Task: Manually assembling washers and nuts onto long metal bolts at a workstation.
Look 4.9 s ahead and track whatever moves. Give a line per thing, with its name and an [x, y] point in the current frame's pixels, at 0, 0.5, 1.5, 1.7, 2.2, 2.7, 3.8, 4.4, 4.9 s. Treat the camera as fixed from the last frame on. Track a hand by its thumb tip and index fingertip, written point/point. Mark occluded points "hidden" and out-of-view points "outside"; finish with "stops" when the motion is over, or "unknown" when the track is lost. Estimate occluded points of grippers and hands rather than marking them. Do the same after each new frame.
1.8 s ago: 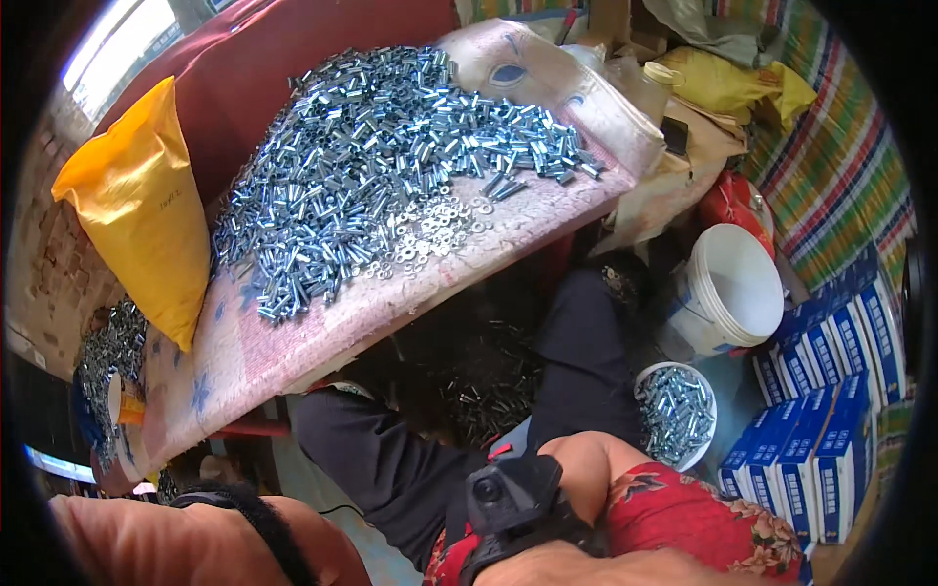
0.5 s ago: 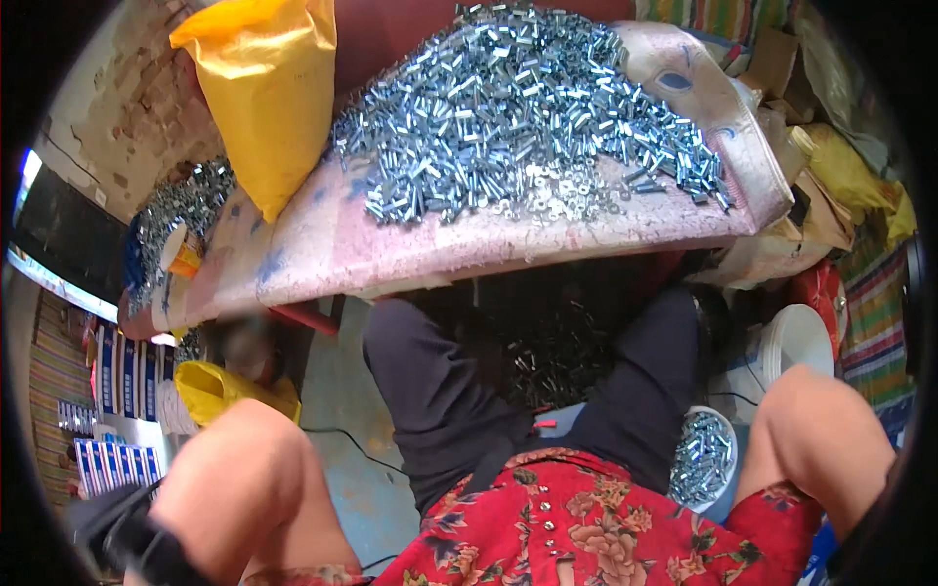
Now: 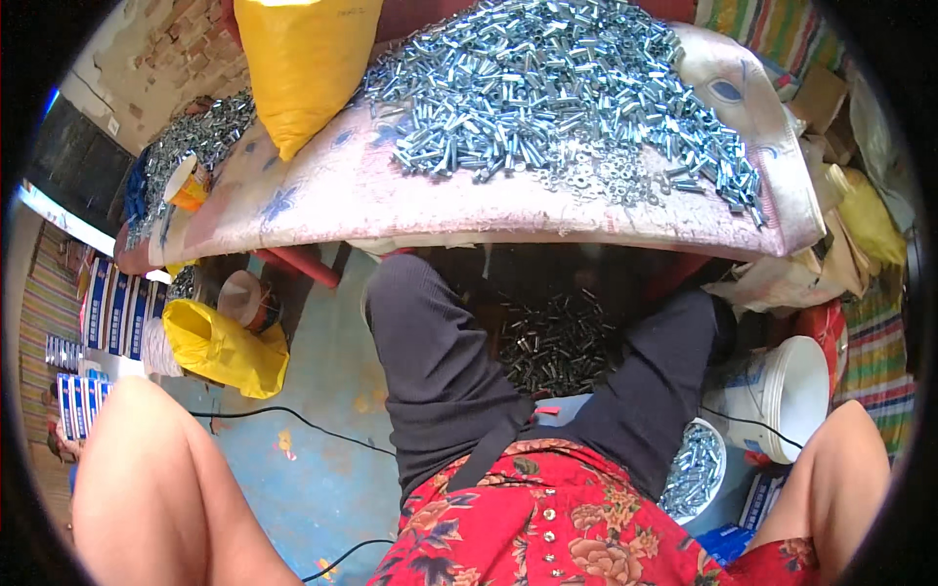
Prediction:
long steel bolt: hidden hidden [499, 138] [491, 148] [566, 210] [585, 237] [534, 179] [546, 179] [562, 190]
steel expansion sleeve: hidden hidden hidden hidden [648, 223] [611, 218] [527, 185] [540, 185] [557, 193]
flat steel washer: hidden hidden hidden hidden hidden hidden hidden [597, 150] [577, 180]

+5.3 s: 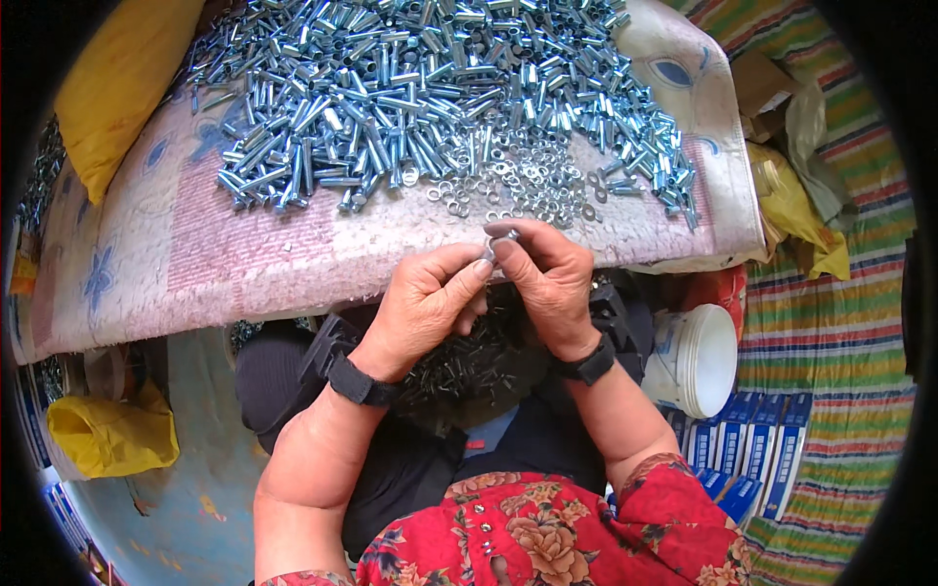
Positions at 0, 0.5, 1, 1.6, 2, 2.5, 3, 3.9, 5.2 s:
long steel bolt: [488, 259] [479, 228] [491, 245] [518, 274] [523, 290] [468, 241] [500, 322] hidden hidden
steel expansion sleeve: [485, 264] [473, 238] [485, 252] [511, 277] [513, 293] [460, 249] [491, 325] hidden hidden
flat steel washer: [490, 253] [479, 228] [493, 239] [525, 272] [531, 288] [471, 237] [507, 320] hidden hidden
small steel nut: hidden [501, 151] [504, 226] [542, 267] [550, 285] [480, 226] [518, 318] hidden hidden
left hand: [485, 266]/[497, 261] [468, 245]/[487, 248] [478, 254]/[496, 257] [506, 291]/[503, 285] [507, 305]/[515, 296] [456, 265]/[472, 271] [488, 332]/[491, 332] [332, 169]/[321, 156] [355, 173]/[344, 163]
right hand: [508, 241]/[502, 229] [495, 158]/[500, 151] [521, 230]/[501, 212] [532, 256]/[556, 265] [545, 294]/[550, 278] [545, 497]/[453, 395] [515, 335]/[525, 313] [382, 136]/[400, 135] [485, 198]/[490, 180]

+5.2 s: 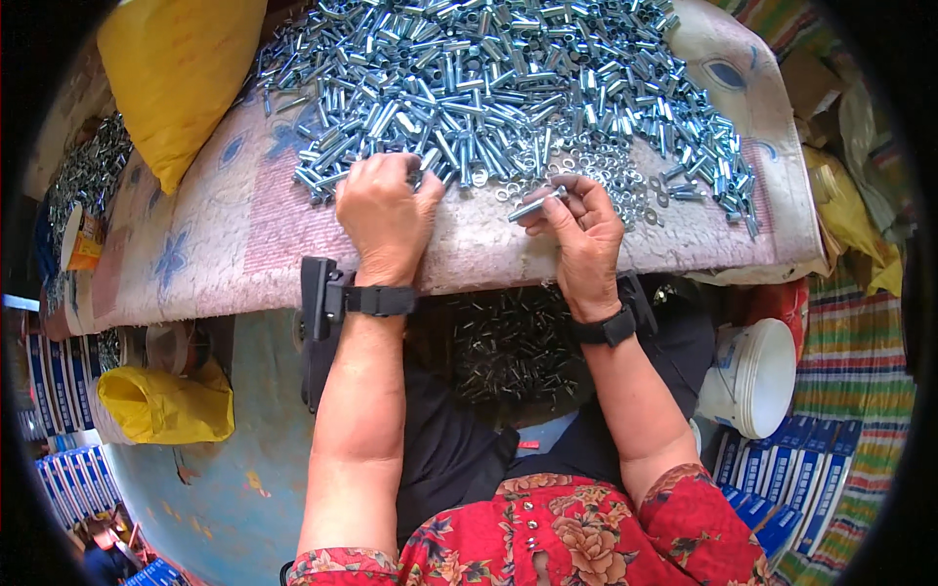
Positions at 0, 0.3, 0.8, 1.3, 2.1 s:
long steel bolt: [536, 204] [559, 182] [543, 283] [560, 280] [564, 291]
steel expansion sleeve: hidden [486, 195] [527, 268] [559, 290] [559, 301]
left hand: [425, 174]/[415, 165] [474, 215]/[470, 189] [513, 253]/[526, 242] [553, 268]/[571, 283] [562, 282]/[575, 290]
right hand: [548, 200]/[553, 183] [579, 181]/[586, 163] [542, 312]/[563, 283] [650, 227]/[658, 217] [646, 226]/[647, 220]

